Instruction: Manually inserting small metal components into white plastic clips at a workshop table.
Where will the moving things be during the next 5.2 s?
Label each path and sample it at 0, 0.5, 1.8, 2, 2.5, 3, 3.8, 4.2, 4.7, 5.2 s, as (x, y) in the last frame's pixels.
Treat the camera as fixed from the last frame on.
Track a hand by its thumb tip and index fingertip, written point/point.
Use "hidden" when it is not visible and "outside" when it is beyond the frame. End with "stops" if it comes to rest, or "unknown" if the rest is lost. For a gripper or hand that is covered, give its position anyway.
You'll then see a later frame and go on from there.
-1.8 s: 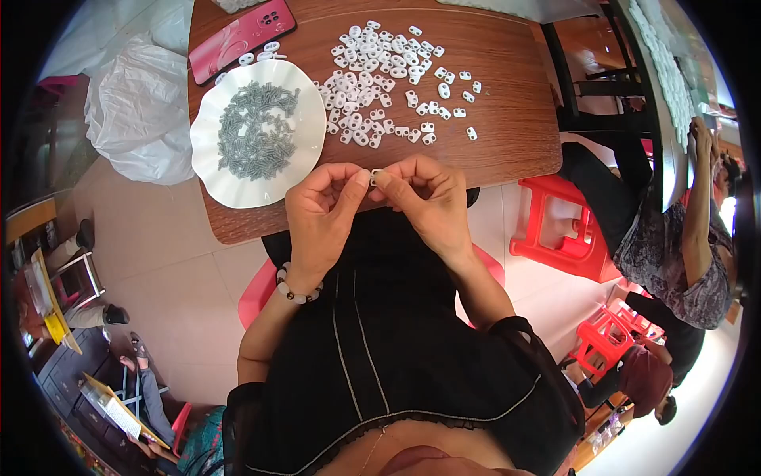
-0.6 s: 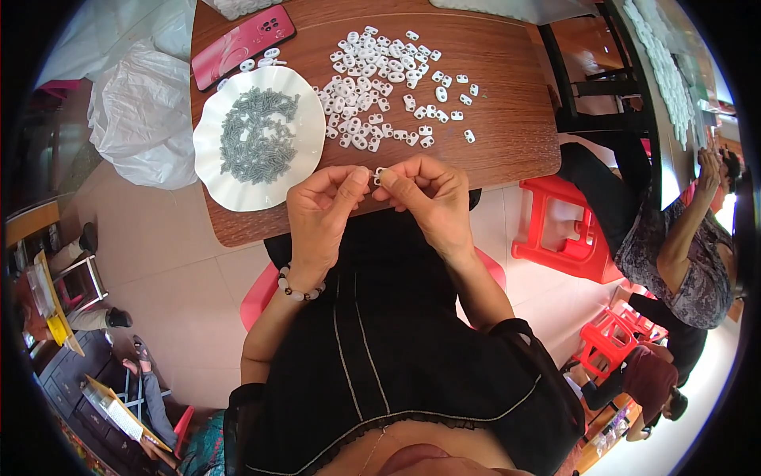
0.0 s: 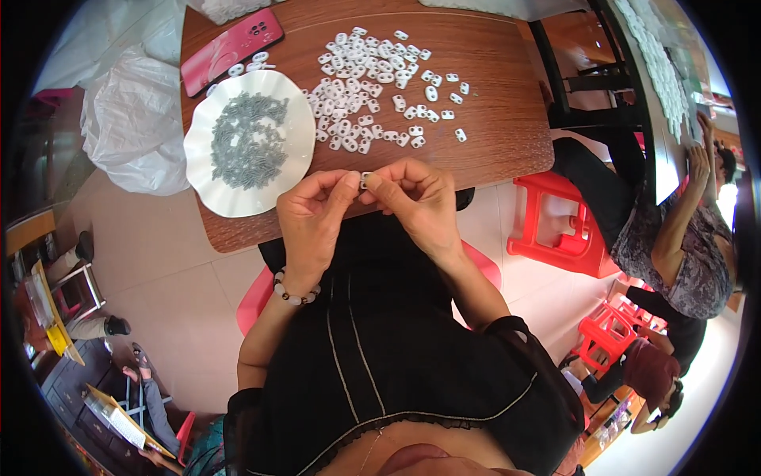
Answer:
white two-hole plastic insert: (365, 180) (369, 173) (439, 155) (433, 159) (420, 172) (417, 169) (414, 172) (407, 174) (417, 192) (424, 202)
small metal spring: (359, 174) (358, 172) (430, 149) (423, 155) (412, 167) (410, 165) (407, 168) hidden hidden hidden
white oval plastic clip shell: hidden hidden (397, 135) (402, 148) (399, 158) (399, 159) (397, 162) (401, 167) (409, 183) (415, 196)
left hand: (351, 179)/(356, 175) (328, 168)/(345, 166) (390, 132)/(400, 128) (392, 149)/(403, 142) (387, 162)/(399, 153) (386, 162)/(397, 153) (390, 167)/(395, 154) (394, 174)/(399, 160) (399, 188)/(406, 173) (401, 197)/(410, 192)
right hand: (373, 179)/(372, 185) (381, 175)/(375, 179) (449, 156)/(441, 156) (441, 162)/(434, 161) (428, 172)/(429, 176) (423, 168)/(427, 174) (421, 172)/(424, 179) (415, 176)/(416, 177) (417, 194)/(410, 154) (424, 211)/(399, 179)

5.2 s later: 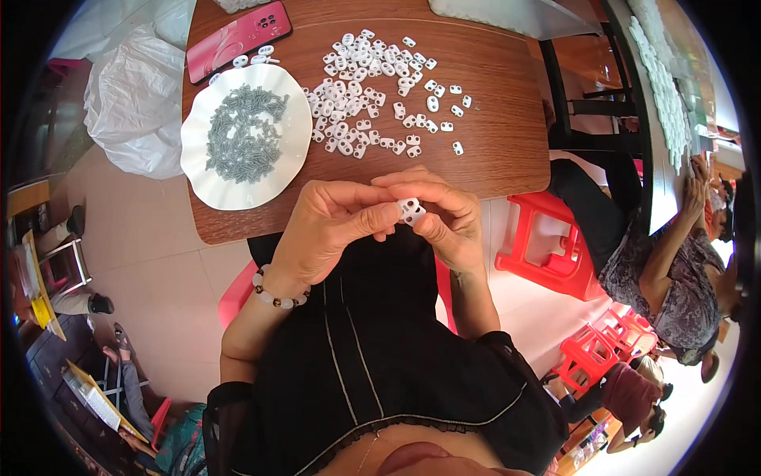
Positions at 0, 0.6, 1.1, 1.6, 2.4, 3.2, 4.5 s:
white two-hole plastic insert: (415, 214) (410, 219) (409, 221) (407, 223) (411, 193) (401, 187) (379, 172)
white oval plastic clip shell: (407, 207) (406, 210) (403, 213) (403, 217) (409, 190) (398, 183) (376, 170)
left hand: (392, 207)/(402, 202) (391, 210)/(402, 212) (395, 212)/(401, 215) (394, 215)/(401, 217) (397, 190)/(407, 197) (388, 186)/(395, 186) (360, 170)/(376, 172)
right hand: (414, 223)/(392, 189) (414, 228)/(391, 193) (411, 231)/(387, 194) (402, 233)/(386, 202) (414, 201)/(392, 177) (411, 185)/(382, 165) (382, 182)/(362, 153)

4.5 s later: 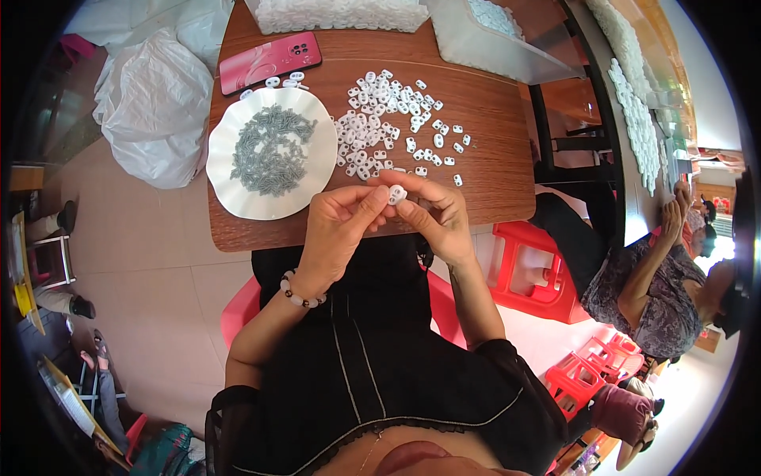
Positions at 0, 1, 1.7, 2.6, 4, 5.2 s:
left hand: (384, 192)/(394, 195) (373, 199)/(384, 212) (375, 203)/(385, 217) (377, 206)/(386, 219) (301, 158)/(300, 153) (320, 180)/(329, 178)
right hand: (401, 203)/(385, 177) (517, 20)/(526, 16) (419, 118)/(425, 105) (405, 178)/(404, 168) (387, 201)/(386, 198) (371, 181)/(370, 177)

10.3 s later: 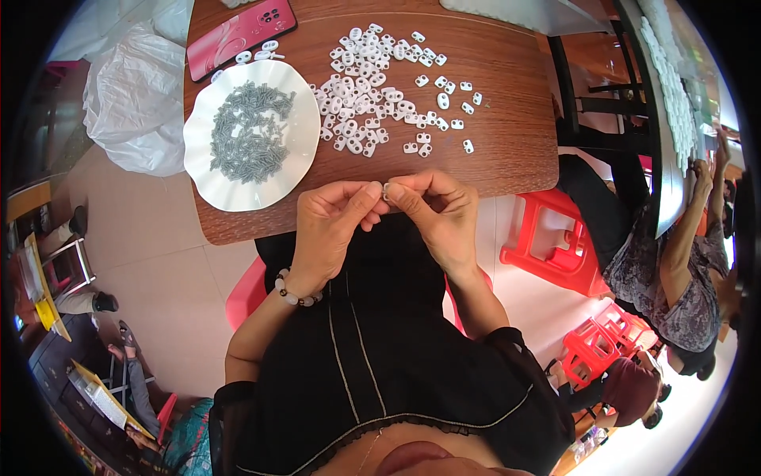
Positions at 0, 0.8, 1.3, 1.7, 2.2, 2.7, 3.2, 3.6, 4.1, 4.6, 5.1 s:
white two-hole plastic insert: (386, 192) (448, 186) (456, 179) (443, 176) (443, 183) (428, 184) (419, 189) (418, 192) (414, 196) stops
small metal spring: hidden (438, 181) (448, 174) (436, 171) (437, 176) hidden hidden hidden (407, 190) stops
white oval plastic clip shell: (444, 101) (444, 101) (433, 92) (427, 159) (418, 175) (407, 179) (406, 183) (404, 182) stops
left hand: (373, 189)/(383, 190) (426, 109)/(424, 95) (430, 91)/(429, 97) (420, 149)/(431, 152) (411, 169)/(427, 167) (397, 174)/(407, 166) (396, 185)/(408, 173) (391, 185)/(403, 175) (385, 180)/(397, 175) stops
right hand: (395, 189)/(393, 187) (455, 185)/(453, 182) (463, 179)/(459, 174) (457, 174)/(445, 171) (456, 180)/(445, 178) (439, 180)/(431, 182) (429, 185)/(423, 188) (427, 189)/(420, 191) (426, 191)/(423, 194) unknown

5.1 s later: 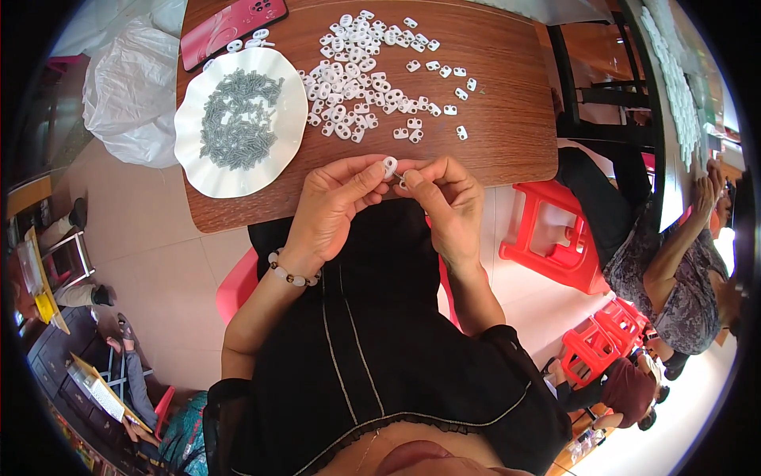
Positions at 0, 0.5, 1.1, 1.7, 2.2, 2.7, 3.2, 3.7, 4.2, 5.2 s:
white two-hole plastic insert: (402, 182) (399, 183) (399, 189) (403, 202) (408, 214) (411, 220) (411, 228) (411, 224) (410, 224) (406, 220)
white oval plastic clip shell: (389, 167) (391, 171) (394, 181) (398, 192) (401, 204) (406, 211) stops
left hand: (375, 169)/(387, 160) (381, 175)/(389, 163) (385, 187)/(394, 174) (386, 200)/(394, 185) (388, 210)/(395, 198) (391, 213)/(403, 213) (396, 221)/(403, 227) stops
right hand: (412, 176)/(414, 182) (410, 179)/(411, 183) (407, 187)/(408, 188) (411, 203)/(395, 159) (412, 224)/(379, 181) (420, 230)/(383, 195) (417, 241)/(375, 205) (422, 233)/(377, 206) (415, 234)/(376, 208) (413, 227)/(375, 207)

